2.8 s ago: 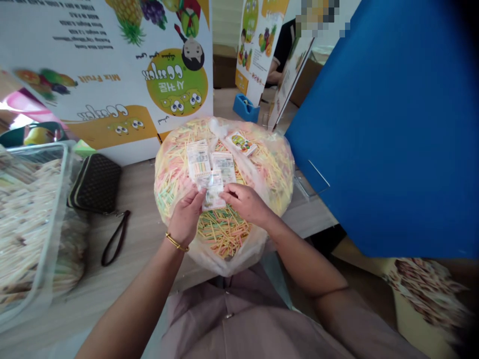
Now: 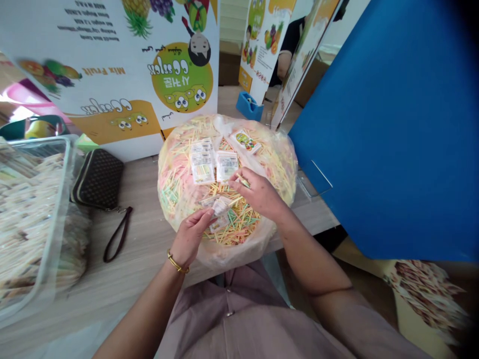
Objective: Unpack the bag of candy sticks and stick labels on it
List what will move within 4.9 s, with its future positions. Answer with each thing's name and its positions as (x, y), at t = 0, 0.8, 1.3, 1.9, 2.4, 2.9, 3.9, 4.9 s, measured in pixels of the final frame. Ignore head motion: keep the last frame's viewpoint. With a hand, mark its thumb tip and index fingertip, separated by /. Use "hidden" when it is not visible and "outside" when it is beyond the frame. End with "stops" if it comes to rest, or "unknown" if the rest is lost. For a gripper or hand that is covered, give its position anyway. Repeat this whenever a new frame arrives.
left hand: (215, 210)/(217, 211) (215, 209)/(217, 209) (215, 208)/(217, 208) (214, 209)/(217, 208) (215, 208)/(217, 208) (215, 208)/(217, 208) (214, 207)/(217, 201) (215, 207)/(217, 201)
right hand: (229, 182)/(232, 185) (252, 148)/(245, 177) (243, 155)/(235, 184) (242, 156)/(233, 184) (239, 156)/(234, 183) (231, 164)/(226, 190) (211, 180)/(200, 189) (249, 219)/(240, 217)

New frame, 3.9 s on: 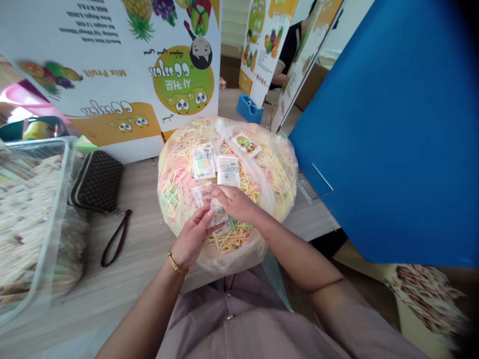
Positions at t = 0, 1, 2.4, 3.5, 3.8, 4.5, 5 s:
left hand: (215, 211)/(218, 204) (216, 211)/(218, 205) (216, 212)/(217, 215) (220, 214)/(222, 212) stops
right hand: (212, 184)/(202, 192) (250, 222)/(241, 221) (244, 197)/(252, 205) (223, 184)/(232, 193) (223, 187)/(218, 193) (251, 201)/(253, 213) (233, 193)/(234, 197)

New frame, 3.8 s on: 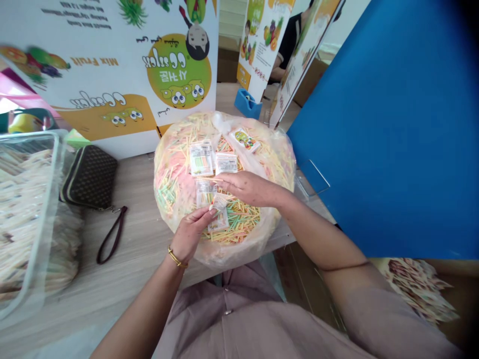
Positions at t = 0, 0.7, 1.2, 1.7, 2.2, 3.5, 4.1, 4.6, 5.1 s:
small clear candy packet: (205, 192) (205, 192) (205, 192) (205, 192) (205, 192) (214, 190) (208, 186) (203, 186) hidden
left hand: (217, 210)/(219, 209) (218, 211)/(220, 207) (220, 212)/(222, 209) (219, 212)/(221, 209) (212, 206)/(214, 207) (214, 219)/(214, 218) (197, 197)/(196, 198) (203, 193)/(203, 185) (202, 176)/(196, 174)
right hand: (220, 182)/(215, 188) (249, 197)/(251, 209) (231, 189)/(231, 192) (215, 182)/(223, 183) (203, 181)/(193, 184) (211, 187)/(213, 186) (216, 184)/(216, 180) (199, 184)/(205, 173) (201, 148)/(205, 146)

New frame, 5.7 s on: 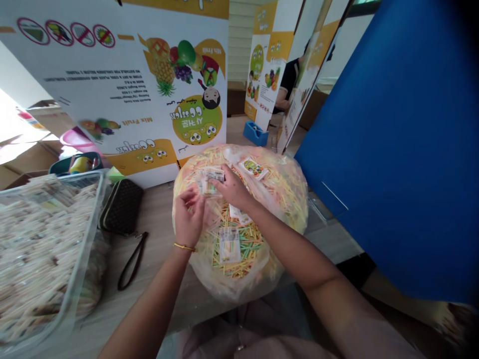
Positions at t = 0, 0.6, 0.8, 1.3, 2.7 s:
stack of filled candy packets: (210, 182) (180, 205) (189, 218) (216, 235) (230, 257)
left hand: (204, 200)/(196, 192) (188, 212)/(185, 203) (192, 228)/(190, 216) (207, 234)/(215, 224) (240, 274)/(220, 246)
right hand: (210, 180)/(212, 173) (225, 216)/(227, 223) (228, 238)/(225, 236) (222, 230)/(223, 232) (228, 266)/(231, 238)

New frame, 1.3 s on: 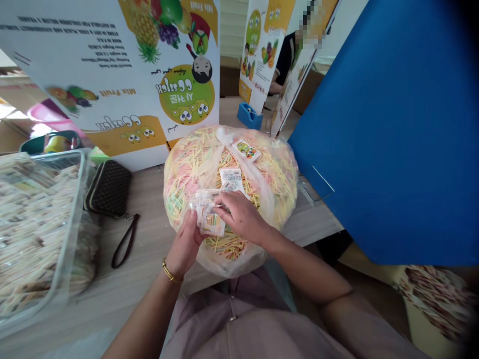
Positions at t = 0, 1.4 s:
stack of filled candy packets: (208, 212) (222, 233)
left hand: (199, 212)/(208, 204) (231, 249)/(213, 224)
right hand: (214, 208)/(215, 210) (220, 241)/(223, 216)

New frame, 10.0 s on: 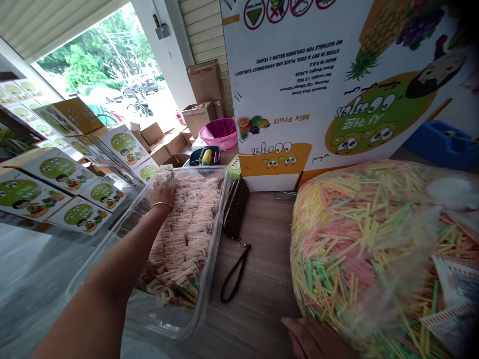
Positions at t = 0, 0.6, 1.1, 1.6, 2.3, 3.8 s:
stack of filled candy packets: (164, 179) (162, 181) (172, 194) (202, 230) (202, 230) hidden
stack of white printed packets: (458, 282) (458, 282) (458, 282) (458, 282) (458, 282) (442, 269)
left hand: (173, 188)/(164, 185) (166, 192)/(160, 198) (220, 197)/(210, 194) outside (343, 301)/(327, 295) (380, 313)/(380, 295)

